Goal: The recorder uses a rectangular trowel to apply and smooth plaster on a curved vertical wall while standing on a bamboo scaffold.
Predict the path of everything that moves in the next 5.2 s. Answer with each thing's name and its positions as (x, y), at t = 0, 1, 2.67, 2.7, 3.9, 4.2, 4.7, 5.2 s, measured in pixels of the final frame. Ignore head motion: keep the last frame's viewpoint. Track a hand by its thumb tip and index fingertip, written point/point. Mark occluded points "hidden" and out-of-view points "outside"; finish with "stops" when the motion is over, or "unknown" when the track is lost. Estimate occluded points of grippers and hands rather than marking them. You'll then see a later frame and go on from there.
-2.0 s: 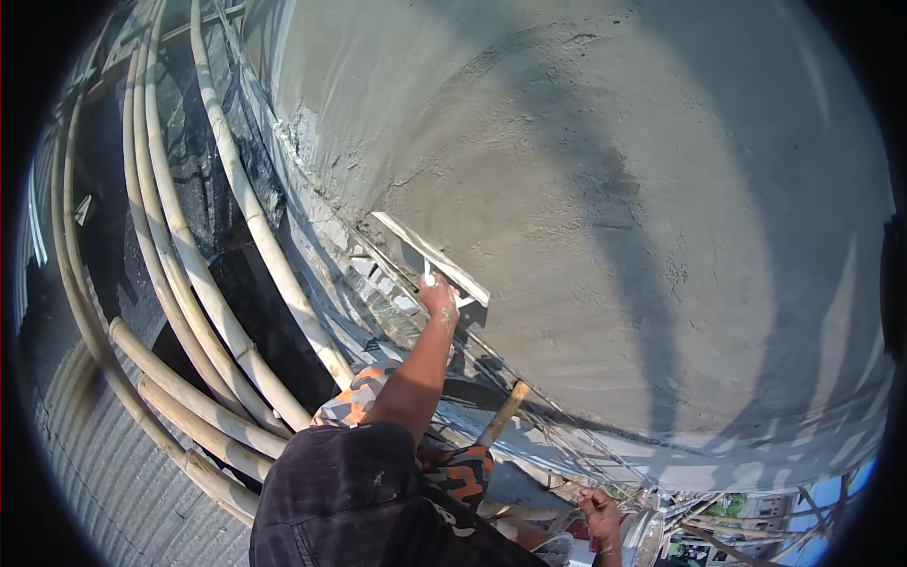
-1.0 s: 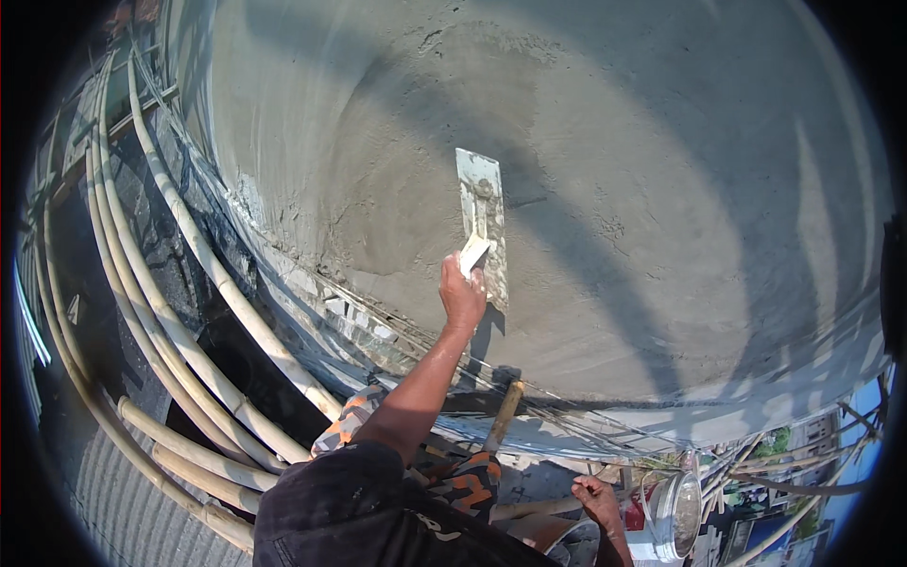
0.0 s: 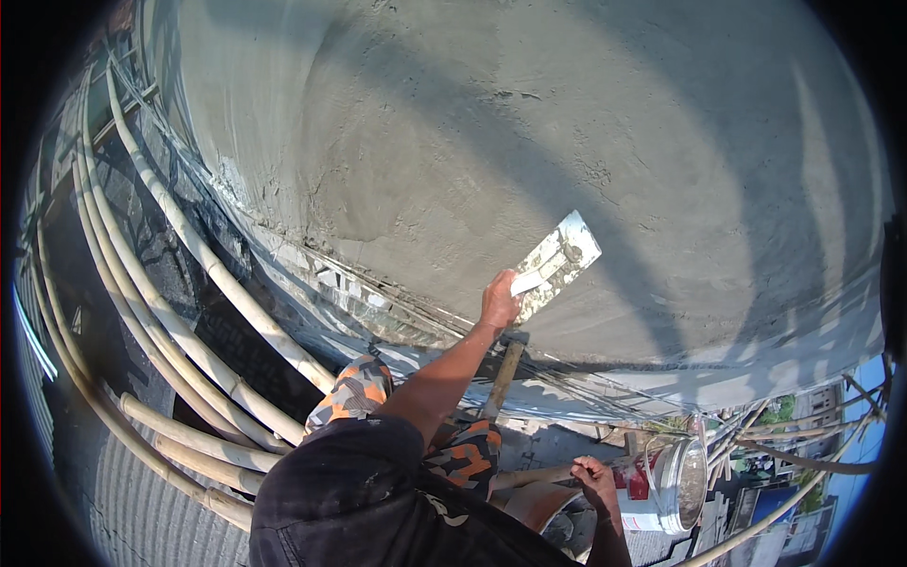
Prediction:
white rectangular plastering trowel: (546, 269) (596, 147) (429, 138) (408, 125) outside (366, 129) (318, 140) (432, 255)
left hand: (516, 295)/(513, 277) (570, 197)/(559, 185) (384, 151)/(384, 133) (378, 160)/(379, 144) outside (322, 147)/(330, 126) (300, 183)/(295, 167) (407, 273)/(407, 259)
right hand: (573, 469)/(574, 467) (572, 467)/(572, 466) (556, 435)/(555, 436) (557, 434)/(555, 435) (549, 427)/(548, 426) (555, 443)/(555, 445) (570, 456)/(569, 456) (568, 455)/(566, 458)

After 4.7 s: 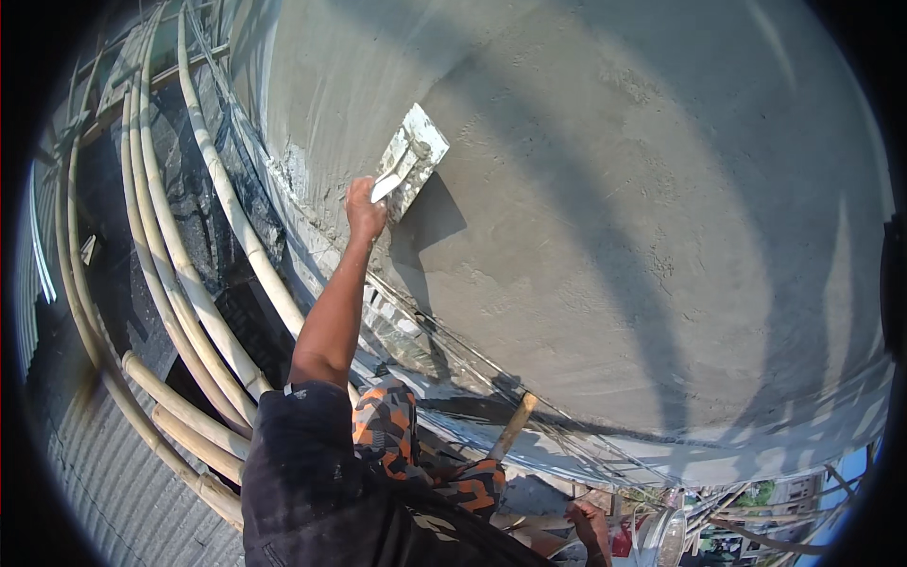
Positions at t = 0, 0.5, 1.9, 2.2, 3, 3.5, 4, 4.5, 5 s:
white rectangular plastering trowel: (405, 163) (482, 301) (475, 198) (429, 195) (525, 250) (488, 206) (496, 157) (552, 82) (423, 92)
left hand: (376, 200)/(376, 183) (454, 313)/(457, 299) (445, 230)/(443, 214) (438, 222)/(431, 219) (489, 253)/(492, 242) (446, 213)/(457, 199) (458, 194)/(458, 175) (542, 116)/(536, 109) (375, 106)/(383, 92)
right hand: (569, 508)/(568, 508) (568, 508)/(565, 510) (564, 498)/(561, 499) (560, 495)/(559, 495) (559, 491)/(557, 491) (552, 502)/(551, 501) (551, 497)/(550, 495) (555, 501)/(553, 500) (560, 500)/(557, 500)

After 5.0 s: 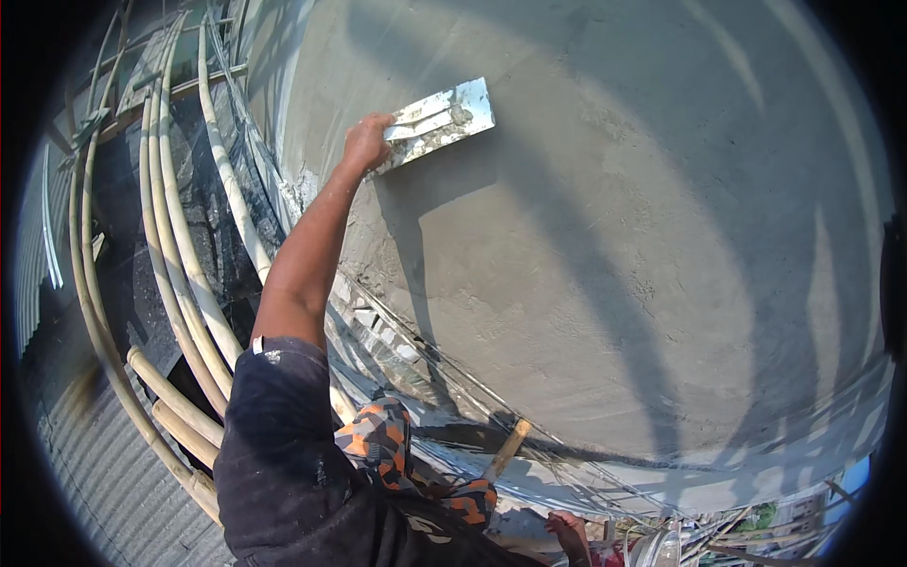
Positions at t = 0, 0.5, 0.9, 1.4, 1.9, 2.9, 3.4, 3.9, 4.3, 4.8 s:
white rectangular plastering trowel: (428, 128) (479, 333) (511, 325) (617, 236) (612, 297) (485, 393) (498, 441) (505, 455) (547, 514) (556, 521)
left hand: (385, 139)/(392, 126) (450, 340)/(458, 326) (485, 344)/(487, 329) (594, 271)/(590, 258) (574, 316)/(585, 301) (471, 400)/(474, 394) (483, 446)/(487, 445) (493, 462)/(495, 458) (536, 511)/(537, 516) unknown
right hand: (551, 518)/(548, 518) (555, 514)/(553, 513) (541, 526)/(540, 525) (541, 516)/(539, 513) (533, 503)/(533, 497) outside outside outside outside outside

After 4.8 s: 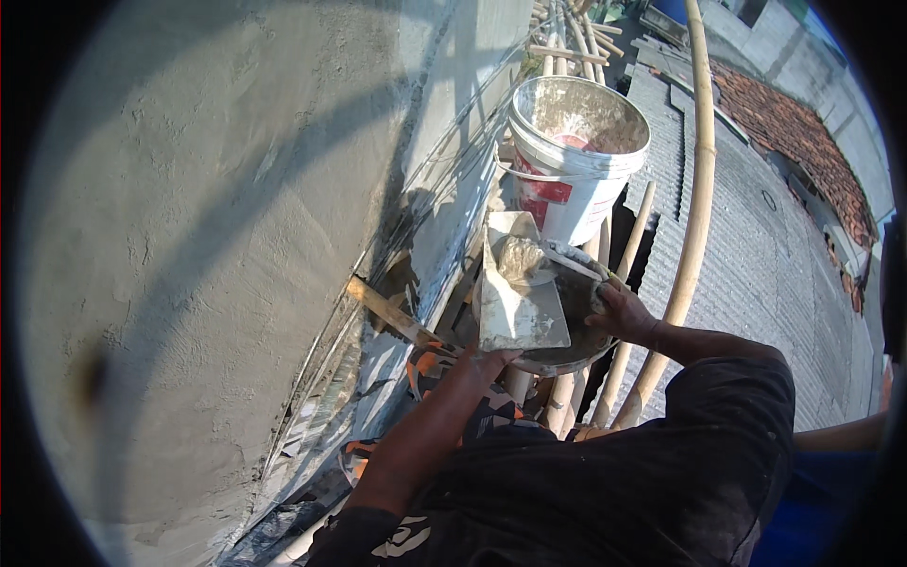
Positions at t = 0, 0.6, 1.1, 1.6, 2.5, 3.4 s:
white rectangular plastering trowel: (448, 313) (458, 308) (368, 342) (313, 321) (330, 252) (270, 295)
pointed trowel with wooden handle: (567, 265) (581, 303) (601, 316) stops
right hand: (591, 324)/(594, 294) (602, 305)/(590, 300) (384, 355)/(370, 327) (328, 359)/(314, 344) (320, 272)/(323, 266) (277, 325)/(276, 314)

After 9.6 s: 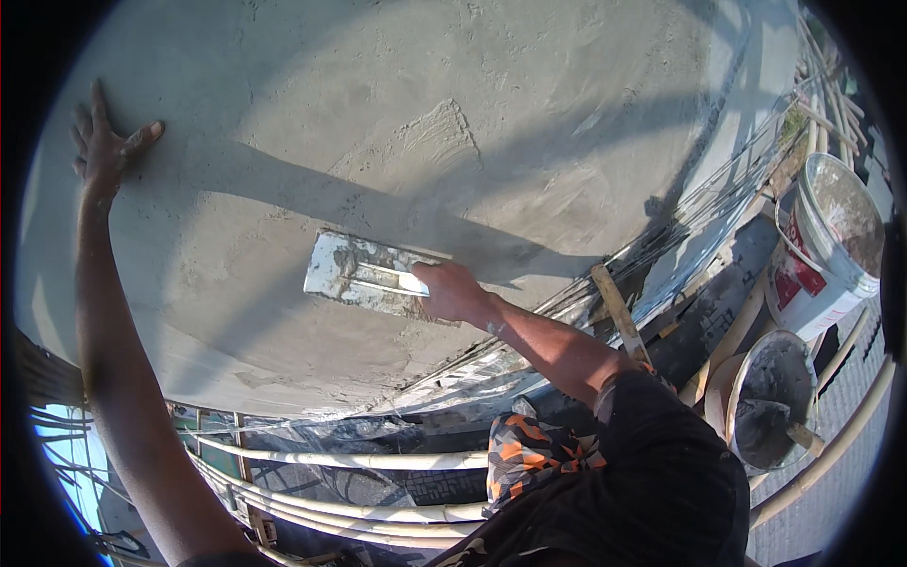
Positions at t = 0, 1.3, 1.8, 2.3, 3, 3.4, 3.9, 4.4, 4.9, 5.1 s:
white rectangular plastering trowel: (376, 276) (405, 133) (452, 268) (420, 325) (533, 55) (443, 290) (457, 266) (510, 211) (512, 181) (465, 228)
right hand: (425, 286)/(423, 268) (416, 184)/(421, 171) (491, 277)/(488, 264) (459, 321)/(457, 306) (554, 101)/(554, 88) (491, 286)/(485, 272) (477, 288)/(482, 274) (522, 242)/(529, 229) (522, 223)/(529, 214) (493, 256)/(497, 239)

